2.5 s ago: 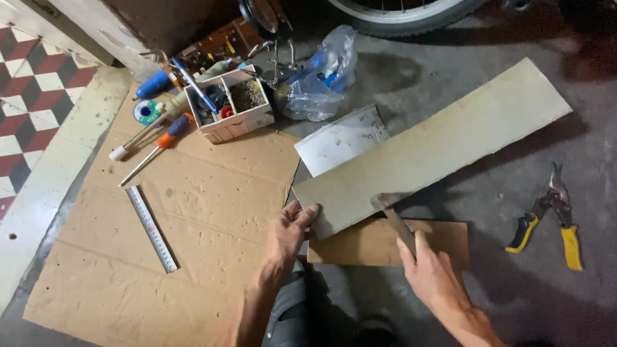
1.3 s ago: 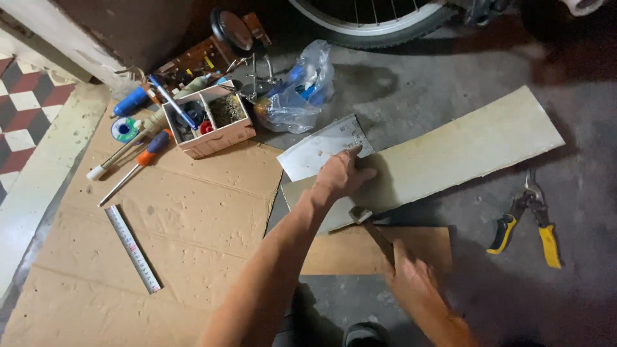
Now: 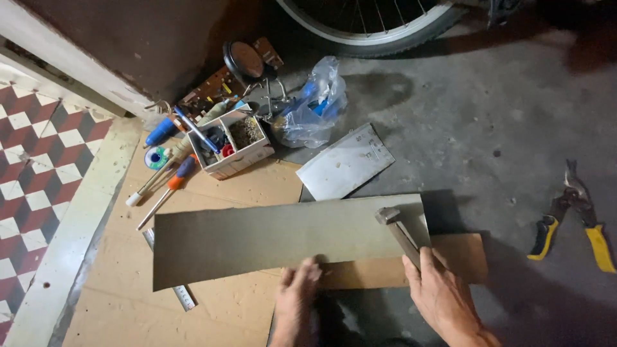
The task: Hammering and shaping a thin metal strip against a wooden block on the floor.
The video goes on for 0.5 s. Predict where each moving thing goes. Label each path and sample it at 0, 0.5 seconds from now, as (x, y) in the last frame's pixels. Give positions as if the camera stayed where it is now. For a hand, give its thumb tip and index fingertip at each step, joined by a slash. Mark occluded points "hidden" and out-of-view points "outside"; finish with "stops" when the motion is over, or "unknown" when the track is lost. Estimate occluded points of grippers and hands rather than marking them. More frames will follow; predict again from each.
long thin metal strip: (291, 237) (295, 261)
left hand: (300, 266)/(304, 265) (273, 306)/(277, 292)

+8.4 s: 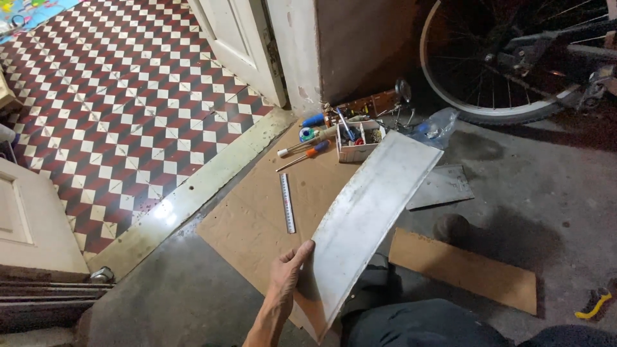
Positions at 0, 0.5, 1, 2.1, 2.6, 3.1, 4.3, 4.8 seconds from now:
long thin metal strip: (366, 217) (362, 219) (402, 207) (523, 227) (510, 227) (510, 226) (504, 236) (510, 251)
left hand: (310, 245)/(311, 260) (310, 248)/(314, 254) (327, 245)/(325, 258) (434, 263)/(441, 234) (418, 264)/(420, 235) (416, 265)/(416, 233) (481, 233)/(476, 203) (516, 238)/(494, 233)

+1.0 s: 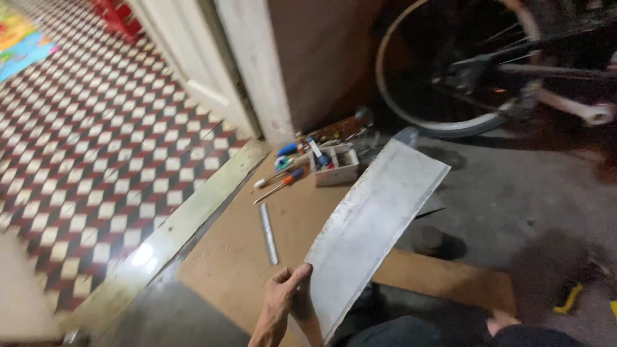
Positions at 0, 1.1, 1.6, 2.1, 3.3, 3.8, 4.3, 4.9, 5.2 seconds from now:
long thin metal strip: (374, 224) (484, 230) (473, 231) (473, 230) (467, 241) (472, 255) (474, 266) (433, 259) (429, 251)
left hand: (307, 270)/(307, 283) (409, 274)/(411, 245) (396, 277)/(393, 248) (394, 278)/(390, 247) (443, 241)/(435, 213) (469, 243)/(452, 240) (480, 265)/(471, 257) (301, 272)/(287, 257) (318, 282)/(320, 266)
right hand: (487, 314)/(490, 303) (515, 252)/(499, 252) (505, 252)/(500, 249) (497, 252)/(481, 252) (484, 263)/(472, 250) (486, 272)/(475, 266) (478, 276)/(462, 265) (478, 279)/(466, 264) (473, 272)/(463, 262)

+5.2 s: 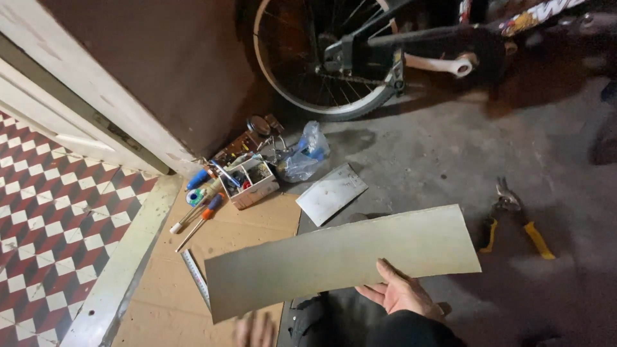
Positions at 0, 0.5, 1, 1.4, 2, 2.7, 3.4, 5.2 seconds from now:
long thin metal strip: (342, 256) (325, 254) (320, 247) (323, 243) (327, 244) (328, 243) (330, 242) (251, 261)
hammer with wooden handle: hidden hidden (413, 307) (390, 271) (358, 220) (353, 220) (361, 218) (442, 306)
left hand: (255, 319)/(253, 301) (321, 269)/(332, 273) (318, 258)/(324, 261) (322, 256)/(326, 262) (327, 256)/(333, 264) (327, 255)/(335, 264) (327, 255)/(335, 264) (259, 285)/(270, 277)
right hand: (384, 266)/(377, 256) (363, 263)/(354, 259) unknown

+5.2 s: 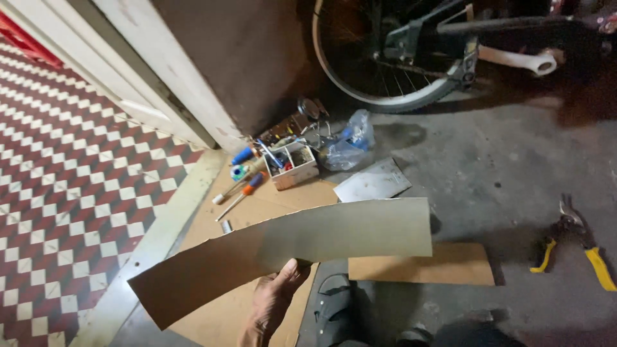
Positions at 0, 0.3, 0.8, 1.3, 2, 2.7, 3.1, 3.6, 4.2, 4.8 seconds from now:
long thin metal strip: (284, 241) (282, 243) (260, 259) (261, 257) (281, 236) (288, 243) (293, 242) (295, 248) (295, 250) (242, 235)
left hand: (291, 265)/(301, 260) (284, 272)/(289, 266) (271, 262)/(278, 235) (267, 267)/(275, 236) (261, 258)/(270, 255) (264, 270)/(273, 270) (270, 271)/(278, 269) (275, 273)/(285, 270) (278, 274)/(287, 273) (243, 262)/(246, 252)

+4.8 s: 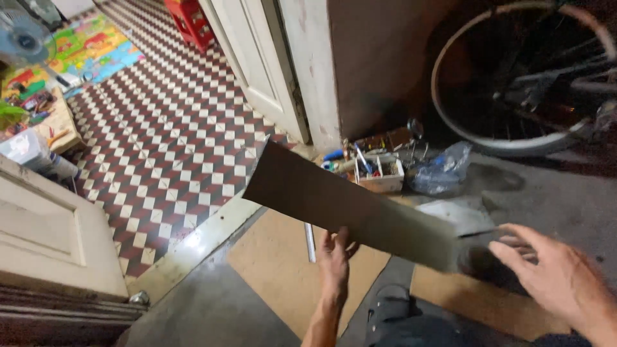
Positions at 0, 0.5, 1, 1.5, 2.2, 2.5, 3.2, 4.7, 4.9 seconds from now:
long thin metal strip: (352, 209) (389, 194) (434, 218) (459, 179) (446, 121) (447, 116) (442, 109) (453, 167) (449, 169)
left hand: (344, 232)/(345, 226) (349, 217)/(353, 201) (366, 208)/(376, 191) (351, 121)/(366, 135) (387, 131)/(396, 133) (415, 129)/(419, 131) (441, 134)/(449, 131) (417, 183)/(433, 169) (414, 176)/(428, 167)
right hand: (502, 252)/(509, 233) (524, 196)/(450, 208) (506, 232)/(472, 233) (602, 257)/(552, 240) (610, 170)/(581, 162) (579, 159)/(583, 156) (573, 159)/(585, 155) (511, 244)/(499, 215) (504, 252)/(489, 222)

